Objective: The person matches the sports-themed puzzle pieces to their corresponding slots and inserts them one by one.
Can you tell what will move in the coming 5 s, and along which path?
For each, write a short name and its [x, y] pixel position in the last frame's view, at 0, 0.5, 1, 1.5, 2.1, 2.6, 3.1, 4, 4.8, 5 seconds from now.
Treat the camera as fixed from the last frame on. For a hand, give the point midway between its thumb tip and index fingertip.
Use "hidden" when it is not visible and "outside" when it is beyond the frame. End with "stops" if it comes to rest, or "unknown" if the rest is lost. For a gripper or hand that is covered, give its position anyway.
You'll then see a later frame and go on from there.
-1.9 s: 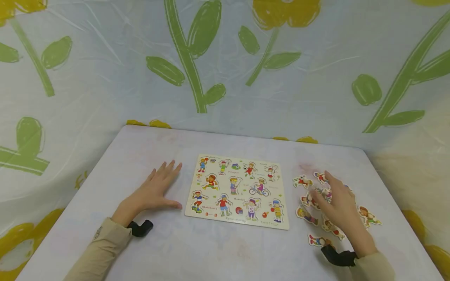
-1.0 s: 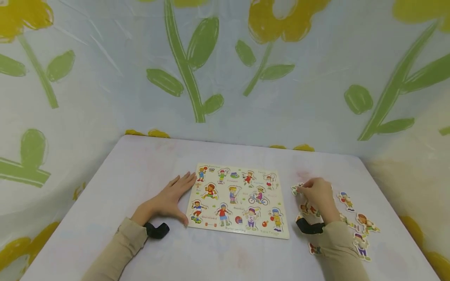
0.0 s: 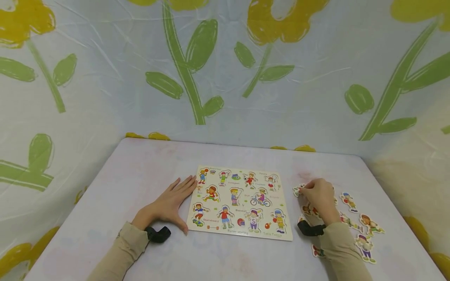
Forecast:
soccer player puzzle piece: [303, 190] [300, 187] [293, 177] [285, 170] [271, 166] [261, 168] [251, 172] [249, 178] stops
right hand: [310, 192] [309, 190] [302, 178] [294, 170] [281, 167] [270, 166] [261, 171] [257, 177] stops

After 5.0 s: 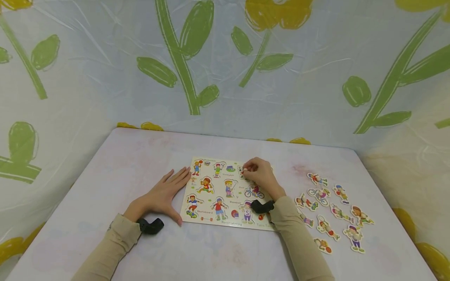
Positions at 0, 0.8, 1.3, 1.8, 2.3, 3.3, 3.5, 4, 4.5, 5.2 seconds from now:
roller skater puzzle piece: [317, 179] [317, 179] [317, 179] [317, 179] [317, 179] [316, 179] [316, 179] [311, 176] [304, 172] [288, 169]
right hand: [251, 170] [271, 166] [301, 163] [323, 166] [324, 175] [322, 178] [322, 177] [318, 175] [310, 172] [294, 169]

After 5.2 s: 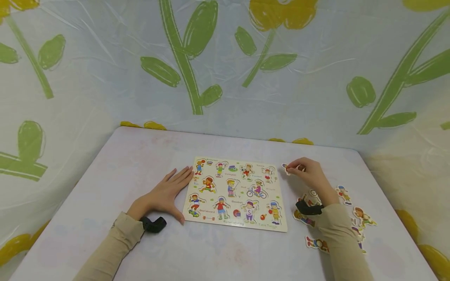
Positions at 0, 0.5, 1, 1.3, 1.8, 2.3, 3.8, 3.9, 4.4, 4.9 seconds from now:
roller skater puzzle piece: [290, 169] [278, 167] [268, 170] [261, 174] [246, 183] [230, 197] [222, 209] stops
right hand: [296, 169] [284, 168] [272, 170] [264, 173] [251, 184] [236, 196] [224, 209] stops

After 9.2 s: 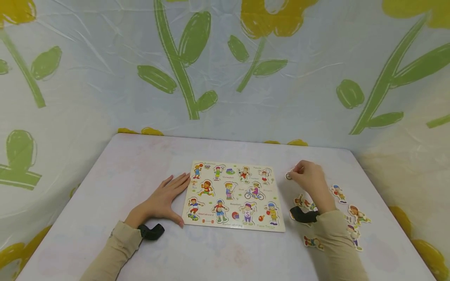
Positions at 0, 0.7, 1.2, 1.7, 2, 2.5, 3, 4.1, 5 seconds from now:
cyclist puzzle piece: [295, 176] [275, 176] [264, 182] [256, 189] stops
right hand: [300, 174] [280, 175] [267, 180] [260, 188] [259, 190] [258, 192] [258, 191] [296, 182] [307, 195]

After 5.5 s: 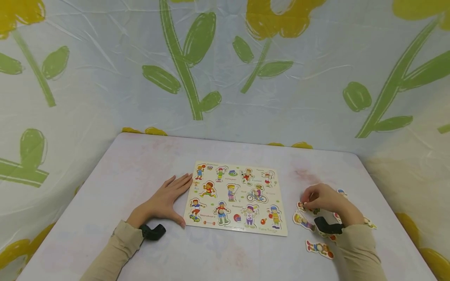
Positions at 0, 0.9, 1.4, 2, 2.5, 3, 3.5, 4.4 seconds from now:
skateboarder puzzle piece: [309, 207] [307, 206] [302, 203] [294, 202] [288, 201] [281, 197] [273, 190] [256, 186]
right hand: [310, 205] [309, 203] [305, 200] [298, 199] [292, 198] [287, 194] [280, 187] [263, 183]

